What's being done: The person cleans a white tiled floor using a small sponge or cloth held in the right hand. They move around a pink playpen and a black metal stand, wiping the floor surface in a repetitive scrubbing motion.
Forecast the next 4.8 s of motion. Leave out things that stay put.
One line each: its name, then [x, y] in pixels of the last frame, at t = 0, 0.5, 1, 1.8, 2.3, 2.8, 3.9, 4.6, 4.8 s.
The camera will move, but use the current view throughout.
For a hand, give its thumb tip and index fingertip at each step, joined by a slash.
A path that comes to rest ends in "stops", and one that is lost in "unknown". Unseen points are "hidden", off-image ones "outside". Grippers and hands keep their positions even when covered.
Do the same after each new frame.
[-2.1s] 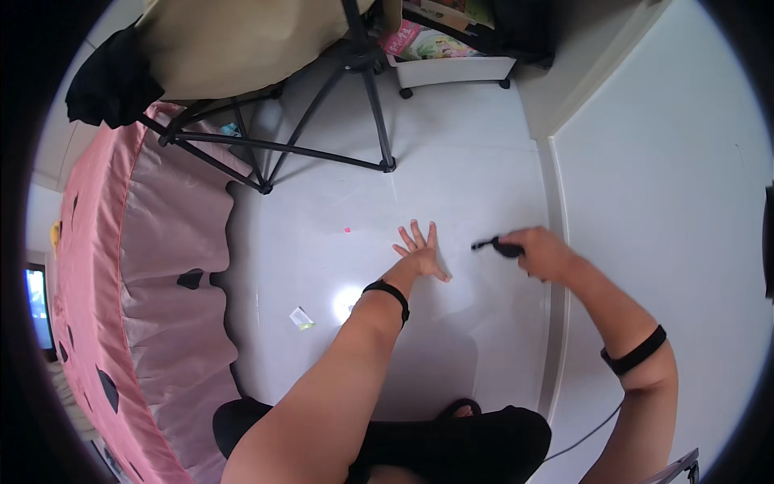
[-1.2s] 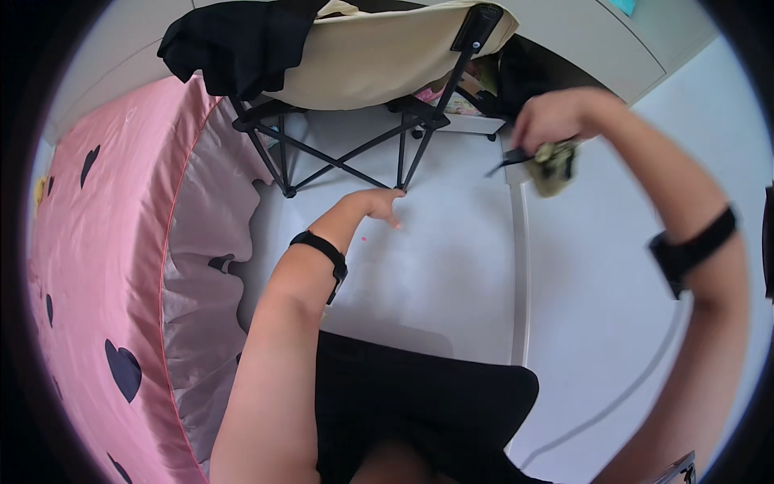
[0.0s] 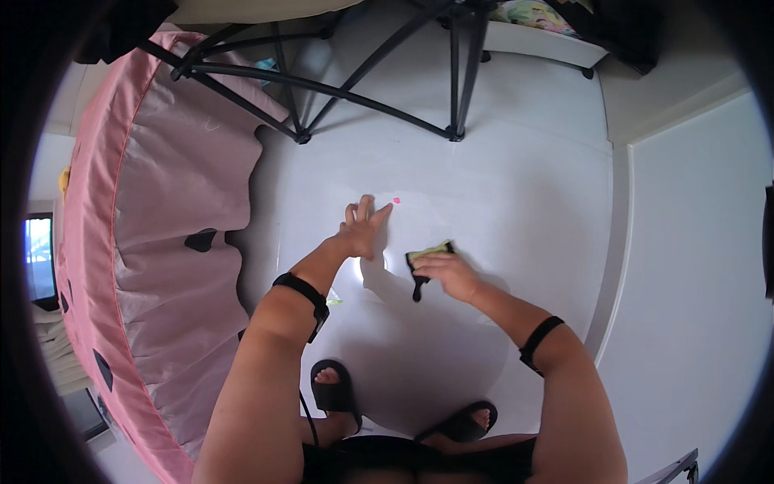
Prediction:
yellow and black cleaning cloth: [428, 259] [438, 157] [389, 149] [387, 126] [363, 309] [356, 208] [379, 268] [439, 256] [365, 169]
left hand: [370, 263]/[382, 204] [348, 276]/[328, 219] [345, 276]/[329, 222] [347, 279]/[299, 238] [311, 263]/[296, 241] [370, 221]/[360, 197] [381, 276]/[393, 257] [437, 267]/[454, 257] [357, 188]/[359, 161]
right hand: [437, 273]/[417, 273] [428, 165]/[440, 145] [393, 156]/[381, 147] [382, 131]/[385, 111] [368, 307]/[356, 315] [421, 211]/[420, 183] [421, 221]/[420, 189] [481, 204]/[486, 182] [538, 220]/[553, 202]

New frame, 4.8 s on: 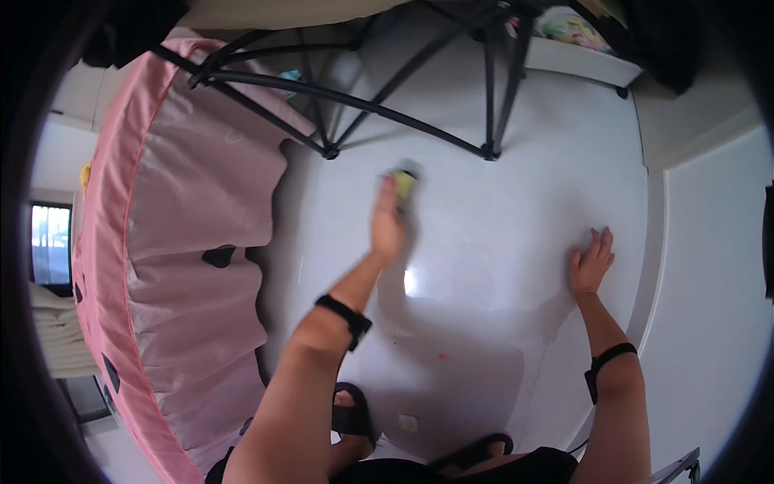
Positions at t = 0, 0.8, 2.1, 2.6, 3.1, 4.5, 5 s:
yellow and black cleaning cloth: [402, 186] [494, 176] [558, 111] [623, 236] [579, 337] [568, 423] [628, 214]
left hand: [393, 206]/[396, 178] [504, 184]/[504, 158] [571, 134]/[560, 103] [607, 258]/[629, 244] [565, 334]/[589, 324] unknown
right hand: [578, 248]/[594, 229] [580, 255]/[596, 238] [597, 272]/[616, 251] [610, 268]/[634, 254] [582, 344]/[592, 318] [567, 432]/[563, 420] [628, 229]/[626, 210]

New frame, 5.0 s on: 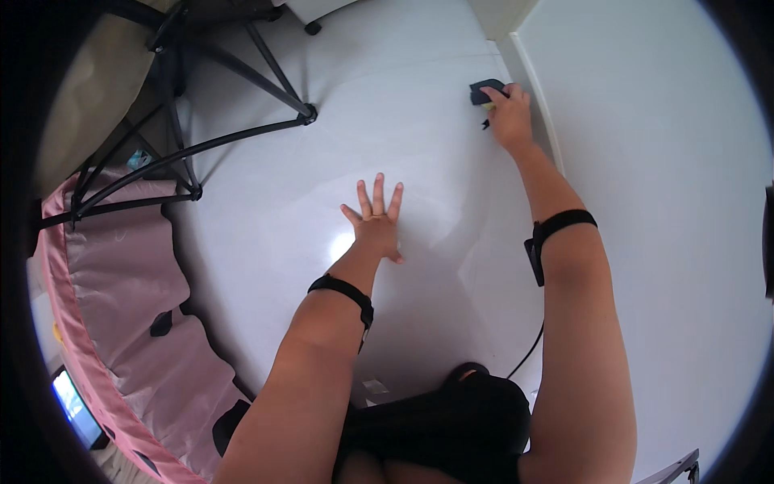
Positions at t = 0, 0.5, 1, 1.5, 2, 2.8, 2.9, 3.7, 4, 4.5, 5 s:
yellow and black cleaning cloth: [489, 96] [511, 311] [503, 117] [436, 230] [392, 313] [375, 352] [376, 354] [335, 354] [392, 134] [278, 302] [348, 217]
left hand: [400, 264]/[397, 186] [398, 263]/[394, 185] [390, 261]/[395, 186] [377, 271]/[384, 199] [320, 257]/[319, 215] [299, 336]/[265, 284] [300, 336]/[265, 283] [302, 337]/[266, 283] [303, 335]/[270, 281] [278, 322]/[268, 294] [267, 337]/[260, 307]
right hand: [495, 110]/[483, 92] [515, 324]/[508, 321] [505, 128]/[502, 111] [454, 242]/[436, 239] [408, 312]/[389, 316] [386, 344]/[370, 347] [388, 349]/[372, 351] [341, 350]/[330, 348] [405, 147]/[393, 121] [283, 314]/[273, 305] [364, 228]/[346, 210]

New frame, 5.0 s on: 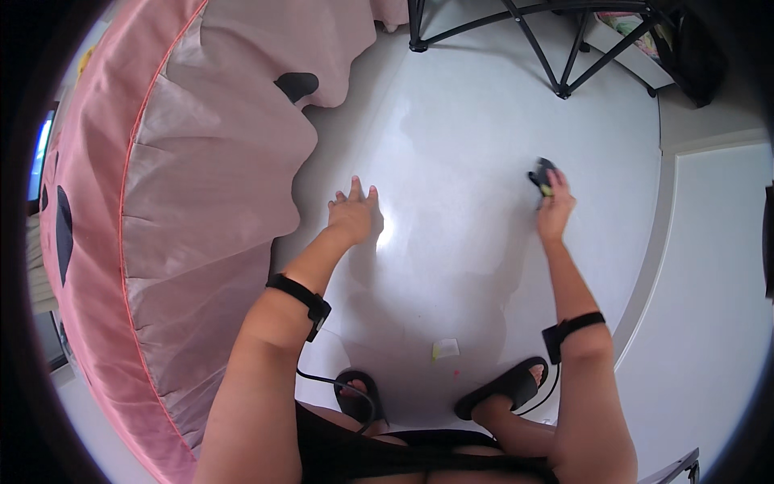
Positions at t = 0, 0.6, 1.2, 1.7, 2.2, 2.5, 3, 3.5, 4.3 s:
yellow and black cleaning cloth: [544, 178] [436, 253] [498, 101] [325, 214] [408, 130] [351, 212] [432, 133] [402, 247] [597, 302]
left hand: [356, 221]/[372, 189] [367, 253]/[344, 194] [374, 272]/[343, 205] [323, 263]/[323, 244] [296, 284]/[287, 255] [306, 284]/[299, 257] [321, 253]/[325, 225] [388, 219]/[358, 167] [378, 230]/[361, 182]
right hand: [551, 194]/[548, 172] [454, 256]/[443, 247] [494, 115]/[495, 94] [328, 242]/[314, 232] [413, 146]/[403, 130] [357, 209]/[363, 216] [416, 148]/[409, 141] [428, 246]/[411, 235] [604, 321]/[585, 311]

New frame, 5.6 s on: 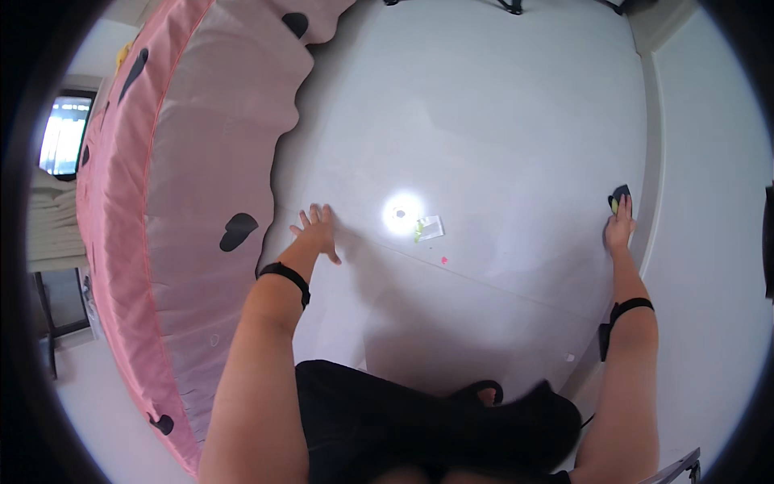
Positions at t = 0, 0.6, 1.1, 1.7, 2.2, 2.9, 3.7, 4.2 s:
yellow and black cleaning cloth: [619, 201] [415, 222] [501, 170] [357, 298] [438, 163] [359, 310] [368, 299] [294, 301]
left hand: [341, 261]/[325, 201] [350, 275]/[332, 210] [339, 283]/[316, 223] [341, 283]/[317, 224] [342, 284]/[320, 226] [332, 267]/[311, 222] [358, 300]/[345, 262] [293, 295]/[293, 281]
right hand: [613, 216]/[618, 192] [423, 243]/[410, 226] [506, 183]/[501, 157] [369, 292]/[354, 281] [428, 178]/[436, 156] [372, 283]/[358, 277] [373, 294]/[368, 282] [382, 278]/[383, 264]

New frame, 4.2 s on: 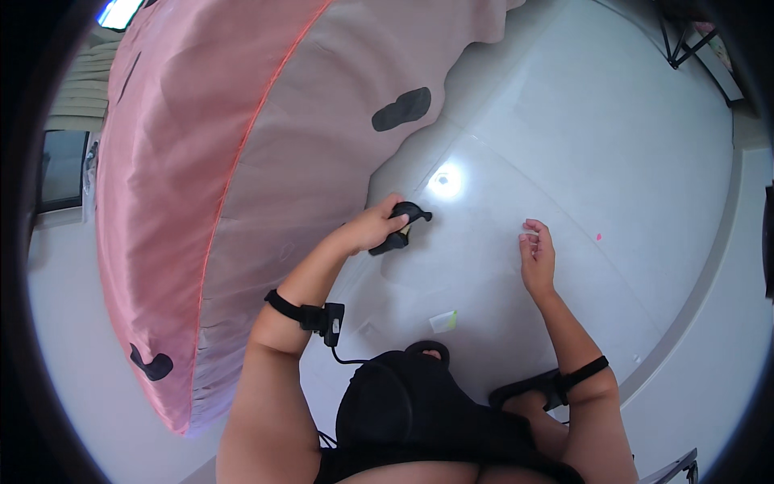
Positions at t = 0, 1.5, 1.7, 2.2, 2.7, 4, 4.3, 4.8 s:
yellow and black cleaning cloth: [400, 226] [466, 145] [519, 176] [527, 176] [643, 268] [649, 288] [594, 210] [675, 296]
left hand: [408, 218]/[405, 203] [479, 170]/[479, 143] [519, 203]/[525, 168] [465, 193]/[474, 167] [482, 193]/[489, 167] [521, 270]/[530, 184] [528, 275]/[535, 190] [534, 275]/[548, 185]
right hand: [521, 237]/[526, 222] [578, 239]/[583, 226] [556, 225]/[562, 208] [513, 188]/[526, 160] [643, 271]/[652, 256] [643, 290]/[654, 281] [576, 213]/[594, 193] [662, 289]/[679, 290]

